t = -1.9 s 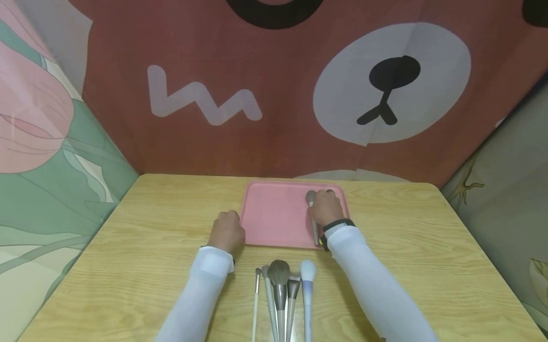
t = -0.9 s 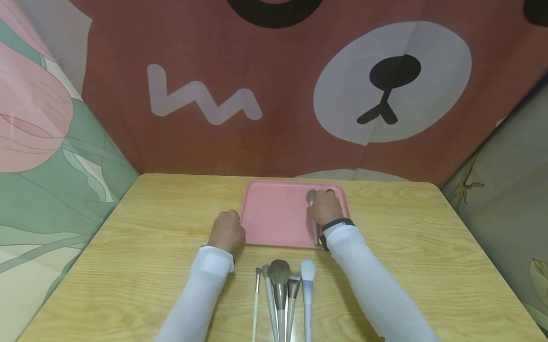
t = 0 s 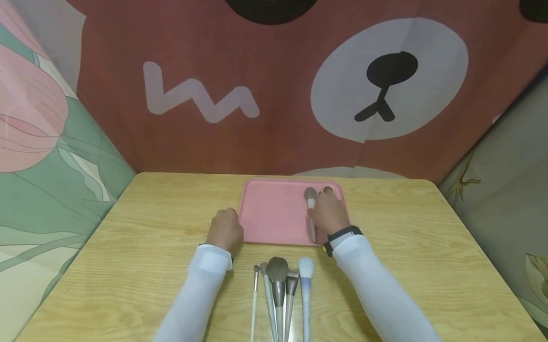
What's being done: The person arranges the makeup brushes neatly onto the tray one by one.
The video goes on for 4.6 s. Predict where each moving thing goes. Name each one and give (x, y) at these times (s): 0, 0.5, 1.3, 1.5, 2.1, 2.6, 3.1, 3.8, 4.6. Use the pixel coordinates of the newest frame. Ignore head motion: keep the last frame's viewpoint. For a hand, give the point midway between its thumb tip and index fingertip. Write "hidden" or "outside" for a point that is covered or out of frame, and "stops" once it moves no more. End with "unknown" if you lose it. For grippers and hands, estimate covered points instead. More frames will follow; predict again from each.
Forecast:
lavender brush with white bristles: (306, 301) (306, 301) (306, 301) (306, 301) (306, 303) (307, 303) (322, 298) (327, 286) (327, 283)
right hand: (316, 207) (315, 227) (318, 246) (315, 260) (309, 300) (311, 299) (321, 290) (326, 282) (328, 280)

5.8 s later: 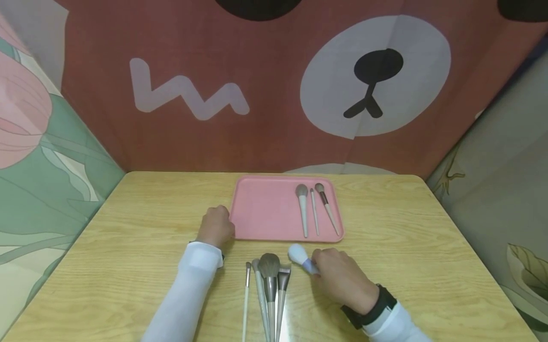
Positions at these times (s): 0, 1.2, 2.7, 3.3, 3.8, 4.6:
lavender brush with white bristles: (318, 276) (311, 262) (291, 216) (291, 209) stops
right hand: (318, 275) (308, 260) (290, 203) (294, 202) stops

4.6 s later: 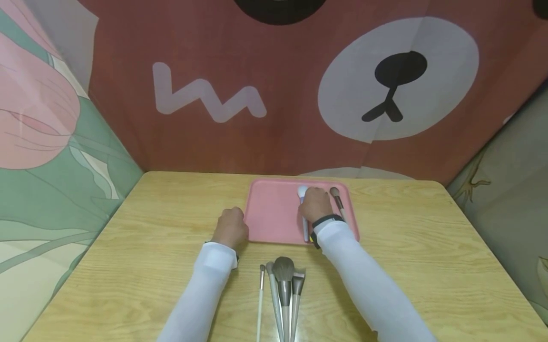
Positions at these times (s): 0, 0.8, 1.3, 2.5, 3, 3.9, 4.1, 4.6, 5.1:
flat angled contour brush: (296, 305) (296, 305) (296, 305) (296, 305) (296, 305) (295, 308) (298, 307) (314, 280) (315, 277)
right hand: (309, 203) (308, 205) (311, 206) (315, 247) (308, 276) (300, 297) (303, 294) (321, 282) (323, 279)

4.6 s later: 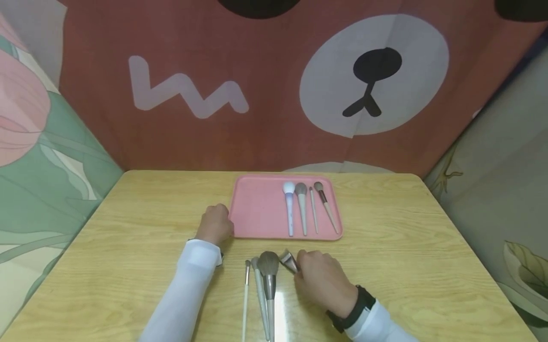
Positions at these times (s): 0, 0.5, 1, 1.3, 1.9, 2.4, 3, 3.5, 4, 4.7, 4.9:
flat angled contour brush: (299, 274) (300, 270) (300, 270) (300, 270) (301, 269) (301, 270) (302, 269) (303, 262) (299, 251) (287, 235) (285, 232)
right hand: (305, 275) (307, 272) (307, 272) (307, 272) (309, 272) (308, 272) (307, 270) (309, 266) (303, 253) (284, 233) (282, 229)

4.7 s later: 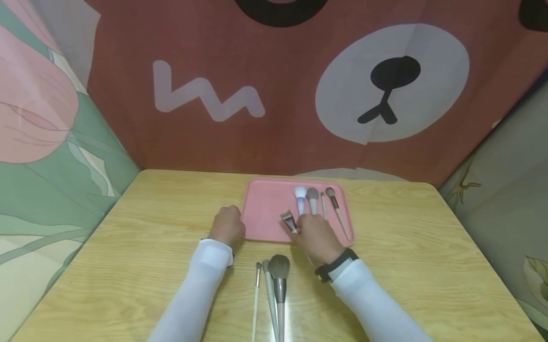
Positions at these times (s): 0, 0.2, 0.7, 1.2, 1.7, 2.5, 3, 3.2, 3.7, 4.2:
flat angled contour brush: (299, 238) (297, 235) (289, 219) (285, 213) stops
right hand: (297, 236) (294, 233) (292, 214) (289, 208) (288, 206) (289, 207) (288, 204) (288, 205) (285, 215) (285, 222)

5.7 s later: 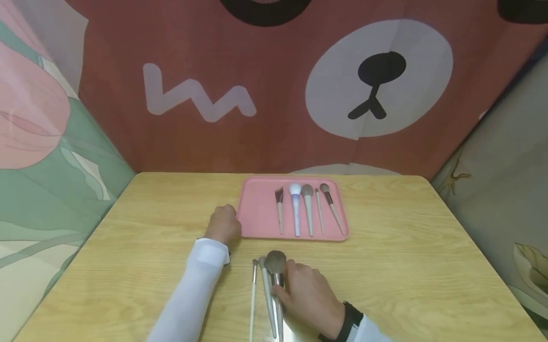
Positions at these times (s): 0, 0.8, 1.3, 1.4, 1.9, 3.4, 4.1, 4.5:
large grey powder brush: (278, 294) (302, 275) (307, 271) stops
right hand: (282, 285) (302, 273) (310, 272) stops

